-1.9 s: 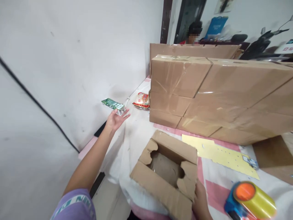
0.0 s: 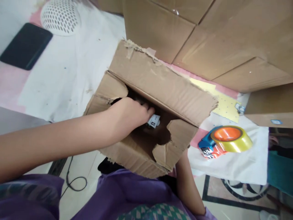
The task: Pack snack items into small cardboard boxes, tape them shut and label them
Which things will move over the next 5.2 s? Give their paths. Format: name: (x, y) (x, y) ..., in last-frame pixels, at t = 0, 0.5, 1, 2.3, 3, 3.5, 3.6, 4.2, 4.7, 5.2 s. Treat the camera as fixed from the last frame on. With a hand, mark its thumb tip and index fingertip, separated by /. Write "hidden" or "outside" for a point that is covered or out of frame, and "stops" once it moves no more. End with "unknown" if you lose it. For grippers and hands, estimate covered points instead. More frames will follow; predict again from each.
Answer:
small taped cardboard box: hidden (143, 107) (144, 107) (142, 118) (155, 139) (152, 137) (153, 138) (149, 136) stops
green and white snack packet: (152, 120) (143, 117) (143, 117) (143, 117) hidden hidden hidden hidden hidden hidden
orange and blue tape dispenser: (224, 142) (224, 142) (224, 142) (224, 142) (224, 142) (224, 142) (224, 142) (225, 143) (213, 134) (197, 157)

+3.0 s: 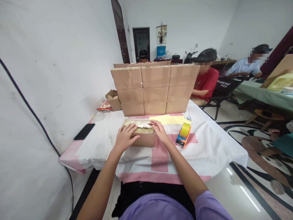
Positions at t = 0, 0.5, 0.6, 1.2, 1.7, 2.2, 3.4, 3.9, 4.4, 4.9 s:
orange and blue tape dispenser: (184, 134) (184, 134) (184, 134) (184, 133) (182, 135) (169, 142) (174, 169) (189, 138) (187, 131) (184, 130)
left hand: (139, 136)/(139, 128) (138, 137)/(138, 130) (138, 137)/(138, 130) (137, 145)/(137, 142) (157, 158)/(159, 158) (168, 149)/(168, 152) (161, 177)/(162, 179) unknown
right hand: (153, 126)/(150, 121) (154, 125)/(151, 122) (154, 124)/(151, 122) (186, 129)/(191, 127) (179, 130)/(181, 129) (166, 140)/(168, 136) (191, 148)/(181, 159) (193, 126)/(189, 132) (194, 125)/(193, 131) (147, 157)/(148, 159)

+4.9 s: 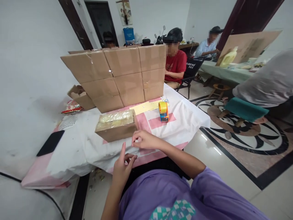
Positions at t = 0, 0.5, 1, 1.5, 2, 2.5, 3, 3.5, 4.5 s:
strip of clear tape: (130, 150) (122, 152) (99, 125) (102, 120) (102, 122) (108, 120) (115, 119) stops
left hand: (135, 155)/(124, 142) (127, 158)/(115, 145) (114, 163)/(102, 155) (108, 166)/(97, 159) (104, 135)/(99, 126) (106, 135)/(102, 127) (108, 134)/(102, 128) (110, 134)/(101, 126) (110, 136)/(101, 125)
right hand: (132, 144)/(133, 145) (124, 153)/(125, 154) (98, 124)/(100, 126) (102, 119)/(103, 119) (102, 118)/(104, 119) (102, 119)/(110, 115) (120, 115)/(128, 115) (146, 103)/(147, 105) (165, 100)/(164, 100)

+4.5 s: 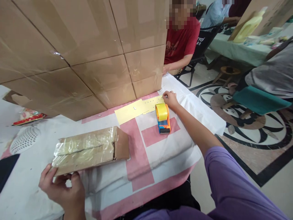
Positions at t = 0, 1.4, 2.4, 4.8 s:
small taped cardboard box: (89, 152) (88, 149) (91, 147) (128, 53)
small cardboard box with taped flaps: (23, 101) hidden hidden outside
small white label sticker: hidden (163, 108) hidden (156, 78)
left hand: (80, 172)/(52, 167) (80, 172)/(59, 170) (78, 170)/(58, 167) outside
right hand: (164, 97)/(163, 97) (162, 108)/(159, 108) (113, 172)/(125, 134) (150, 103)/(153, 98)

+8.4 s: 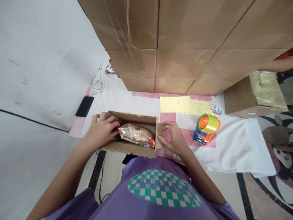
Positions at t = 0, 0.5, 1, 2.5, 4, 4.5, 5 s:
orange and blue tape dispenser: (206, 130) (206, 130) (206, 130) (209, 131) (213, 146) (213, 168) outside
small cardboard box with taped flaps: (134, 134) (133, 137) (131, 131) (136, 126) (144, 120) stops
red and clear snack bag: (136, 134) (142, 136) (145, 117) stops
strip of clear tape: hidden hidden hidden hidden (196, 159) (194, 167) (193, 173)
left hand: (119, 129)/(119, 126) (133, 133)/(137, 127) (116, 135)/(118, 119) (141, 139)/(148, 129) (195, 158)/(191, 163) (188, 175)/(184, 177) (189, 167)/(188, 169)
right hand: (159, 137)/(163, 131) (175, 130)/(180, 128) (154, 149)/(148, 138) (211, 126)/(214, 124) (230, 150)/(210, 150) (245, 159)/(222, 163) (289, 216)/(243, 200)

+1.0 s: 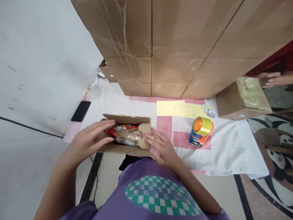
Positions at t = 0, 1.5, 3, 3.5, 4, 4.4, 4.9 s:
orange and blue tape dispenser: (201, 131) (202, 133) (203, 144) (204, 167) outside (200, 145) (202, 145)
small cardboard box with taped flaps: (127, 134) (133, 129) (140, 123) stops
strip of clear tape: hidden hidden (191, 160) (190, 169) (190, 176) (161, 150) (156, 147)
left hand: (112, 139)/(115, 122) (138, 142)/(144, 132) (189, 160)/(186, 165) (185, 178)/(181, 180) (185, 170)/(185, 172) (161, 157)/(160, 150) (153, 155)/(156, 151)
right hand: (150, 152)/(144, 141) (205, 128)/(208, 126) (222, 150)/(204, 152) (236, 159)/(216, 164) (280, 214)/(238, 201) (204, 134)/(198, 138) (175, 151)/(174, 140)

